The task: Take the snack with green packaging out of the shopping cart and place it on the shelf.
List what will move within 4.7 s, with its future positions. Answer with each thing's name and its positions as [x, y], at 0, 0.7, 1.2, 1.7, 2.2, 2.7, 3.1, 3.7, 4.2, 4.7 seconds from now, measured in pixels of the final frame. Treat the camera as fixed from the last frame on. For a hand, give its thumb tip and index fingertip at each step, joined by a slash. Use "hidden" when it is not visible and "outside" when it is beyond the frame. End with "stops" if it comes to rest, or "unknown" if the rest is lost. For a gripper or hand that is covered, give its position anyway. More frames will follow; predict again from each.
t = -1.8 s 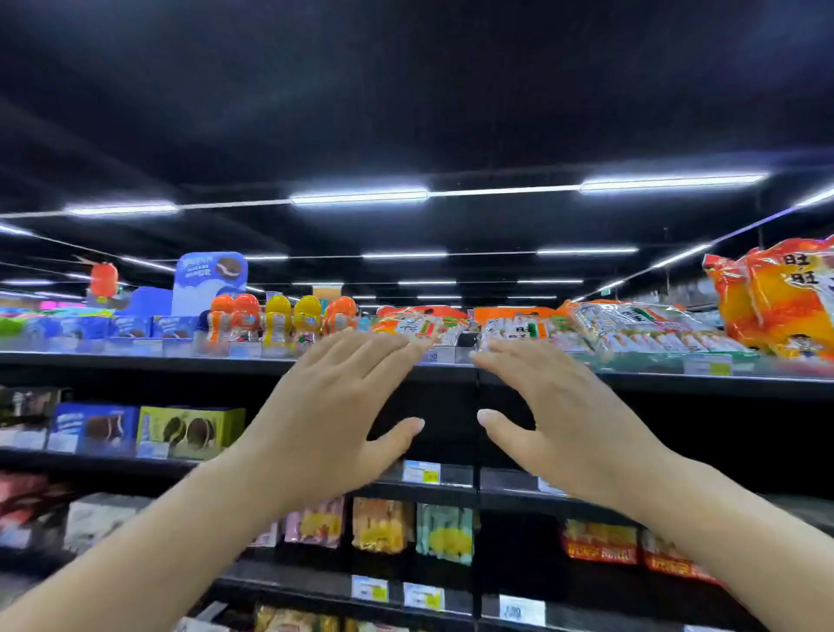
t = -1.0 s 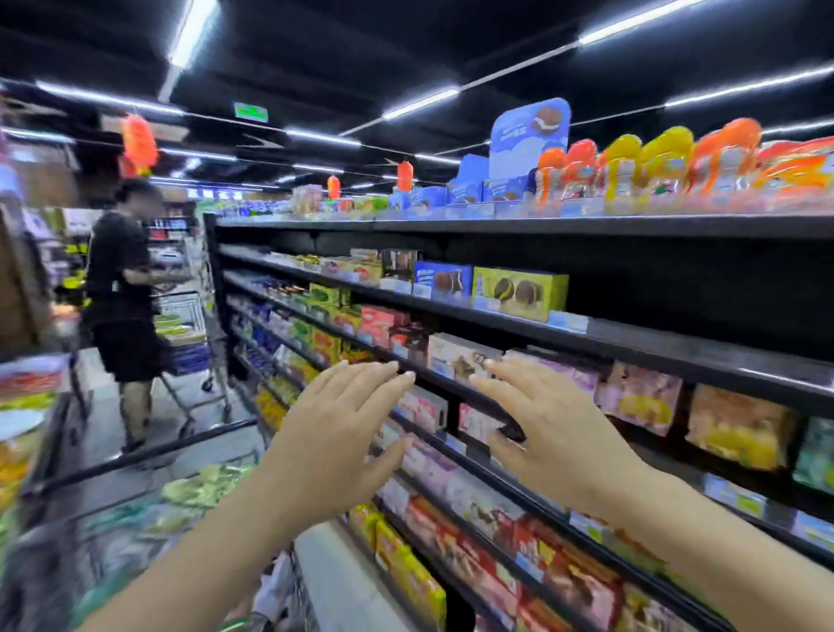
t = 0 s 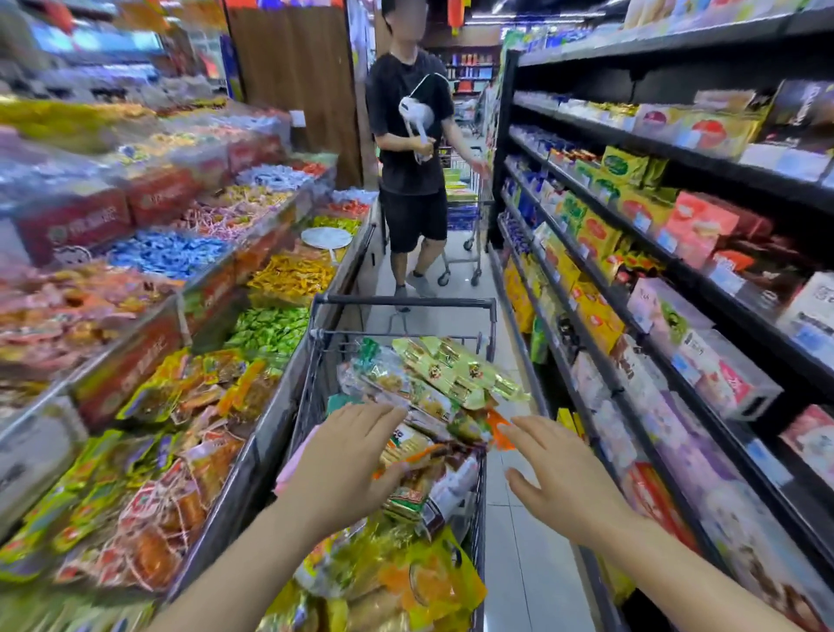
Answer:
light green rice cracker pack: [476, 367] [476, 367] [462, 365] [482, 351] [534, 386] [758, 511] hidden hidden hidden hidden
left hand: [408, 467]/[403, 422] [433, 363]/[433, 343] [426, 371]/[429, 348] [438, 366]/[433, 331] [497, 375]/[476, 358] [663, 451]/[631, 423] unknown
right hand: [507, 475]/[502, 435] [494, 397]/[497, 375] [496, 390]/[492, 365] [511, 379]/[511, 356] [603, 449]/[603, 405] outside unknown

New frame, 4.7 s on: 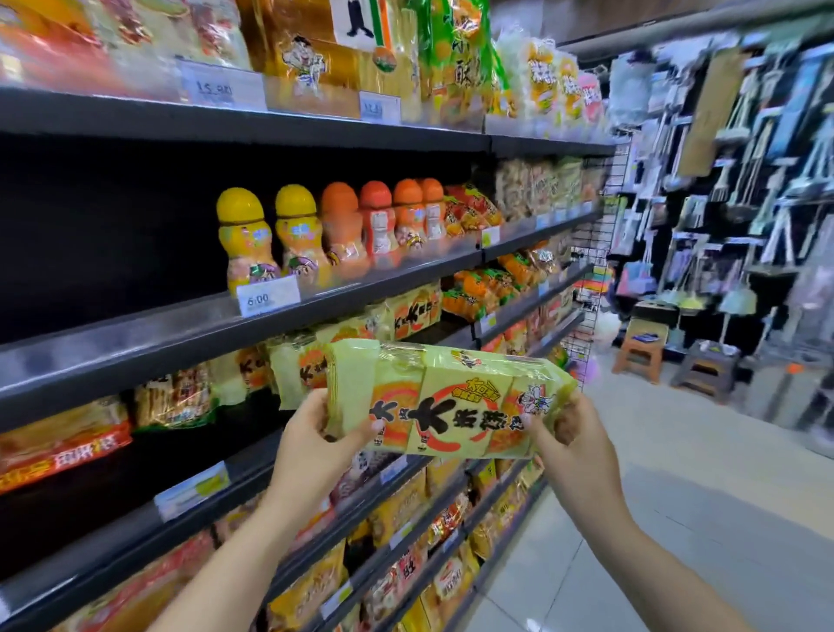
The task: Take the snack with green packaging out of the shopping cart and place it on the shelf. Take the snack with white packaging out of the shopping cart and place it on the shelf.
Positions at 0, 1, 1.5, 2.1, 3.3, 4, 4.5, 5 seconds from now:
light green rice cracker pack: [447, 401] [490, 296] [460, 296] [459, 300] [457, 296] [465, 297] hidden hidden
left hand: [381, 422]/[360, 398] [449, 322]/[436, 309] [426, 322]/[407, 319] [427, 331]/[406, 324] [434, 328]/[419, 322] [444, 407]/[415, 407] outside unknown
right hand: [518, 413]/[541, 392] [517, 308]/[525, 288] [484, 302]/[485, 280] [477, 311]/[466, 294] [486, 309]/[453, 315] [448, 382]/[417, 384] outside unknown

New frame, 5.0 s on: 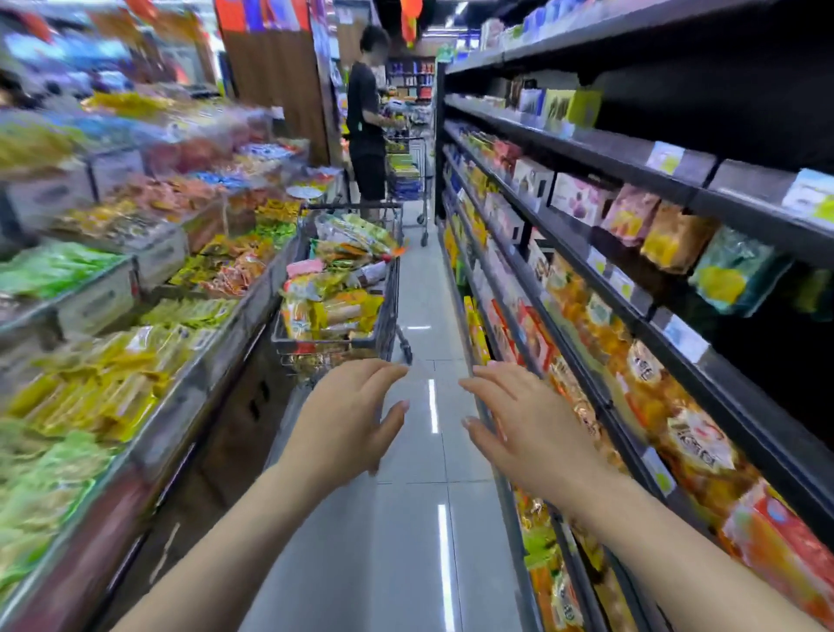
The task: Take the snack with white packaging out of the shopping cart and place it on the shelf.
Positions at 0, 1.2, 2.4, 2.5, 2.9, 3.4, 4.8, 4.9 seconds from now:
light green rice cracker pack: [369, 231] [369, 231] [369, 231] [369, 231] [366, 227] [371, 221] [292, 180] [292, 187]
left hand: [403, 401]/[397, 376] [367, 216]/[363, 211] [355, 222]/[351, 217] [354, 224]/[350, 220] [353, 231]/[348, 228] [357, 235]/[350, 228] [306, 177]/[292, 178] [304, 186]/[290, 184]
right hand: [469, 417]/[465, 385] [402, 221]/[399, 214] [375, 224]/[371, 218] [371, 226]/[365, 219] [376, 228]/[368, 221] [381, 219]/[375, 210] [326, 183]/[312, 160] [325, 189]/[310, 166]

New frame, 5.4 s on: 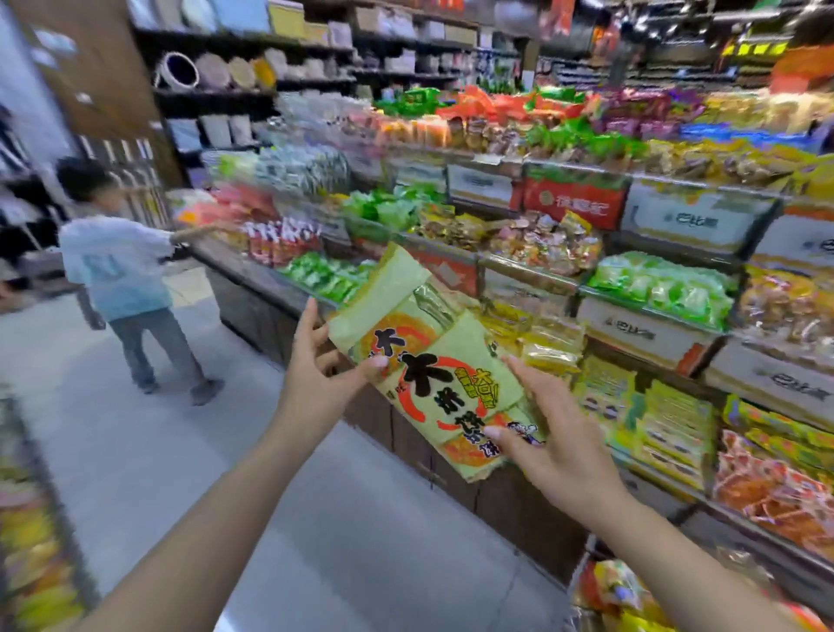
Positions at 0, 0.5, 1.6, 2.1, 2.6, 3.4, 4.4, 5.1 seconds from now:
light green rice cracker pack: [437, 365] [201, 314] outside outside outside outside outside hidden
left hand: [386, 359]/[320, 296] [175, 325]/[119, 274] outside outside outside outside outside outside
right hand: [483, 429]/[503, 355] [258, 350]/[260, 296] [40, 276]/[12, 236] outside outside outside outside outside

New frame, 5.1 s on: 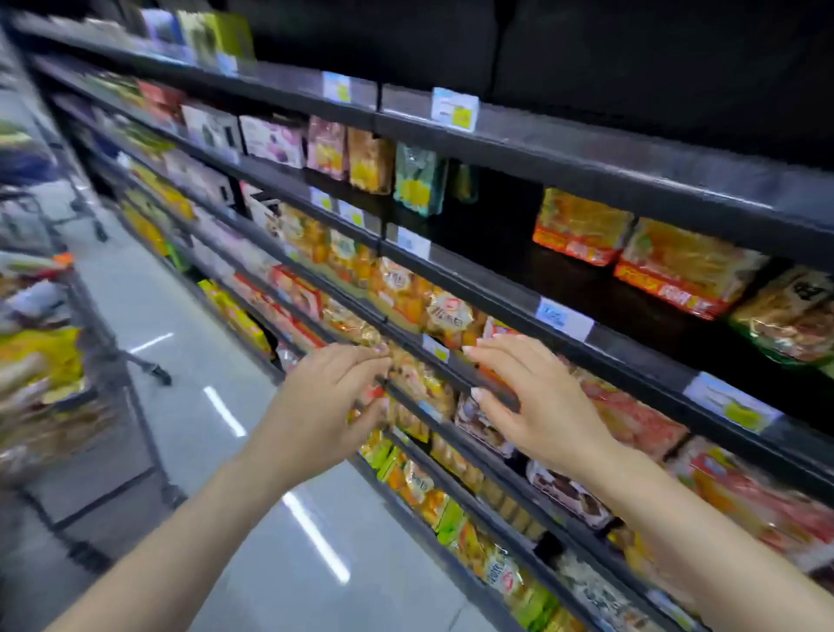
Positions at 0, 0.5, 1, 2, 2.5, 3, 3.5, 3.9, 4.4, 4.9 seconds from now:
white rice cracker bag with orange top: [26, 267] [26, 267] [26, 267] [26, 267] [26, 267] outside outside outside outside outside
left hand: [382, 399]/[384, 369] [2, 433]/[11, 406] outside outside outside outside outside outside outside outside
right hand: [474, 389]/[467, 354] [138, 379]/[125, 352] outside outside outside outside outside outside outside [23, 285]/[16, 257]

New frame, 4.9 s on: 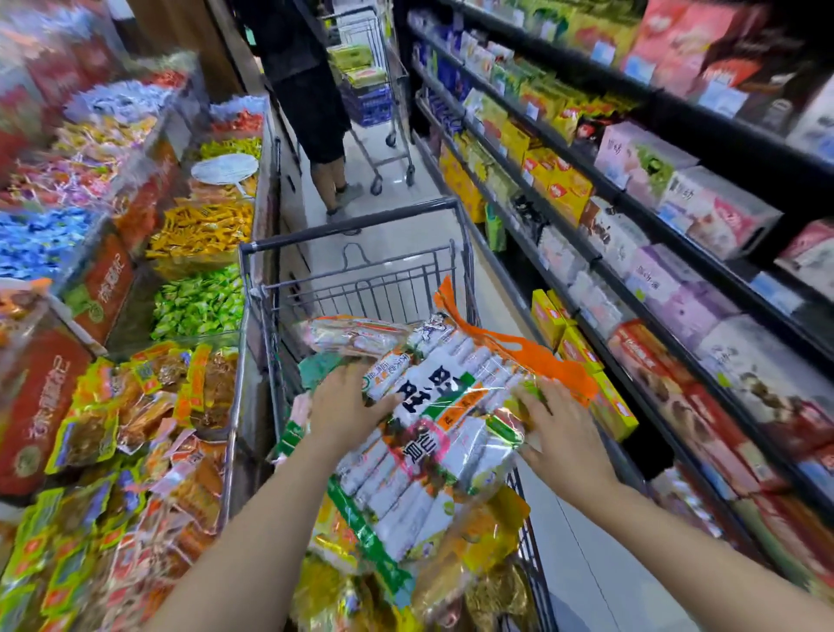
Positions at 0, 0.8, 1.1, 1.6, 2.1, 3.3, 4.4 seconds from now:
white rice cracker bag with orange top: [427, 437] [405, 447] [492, 391] hidden hidden hidden hidden
left hand: [401, 392]/[364, 362] [357, 448]/[322, 430] [428, 419]/[393, 395] unknown
right hand: [521, 448]/[517, 388] [450, 487]/[481, 444] [553, 458]/[594, 385] unknown

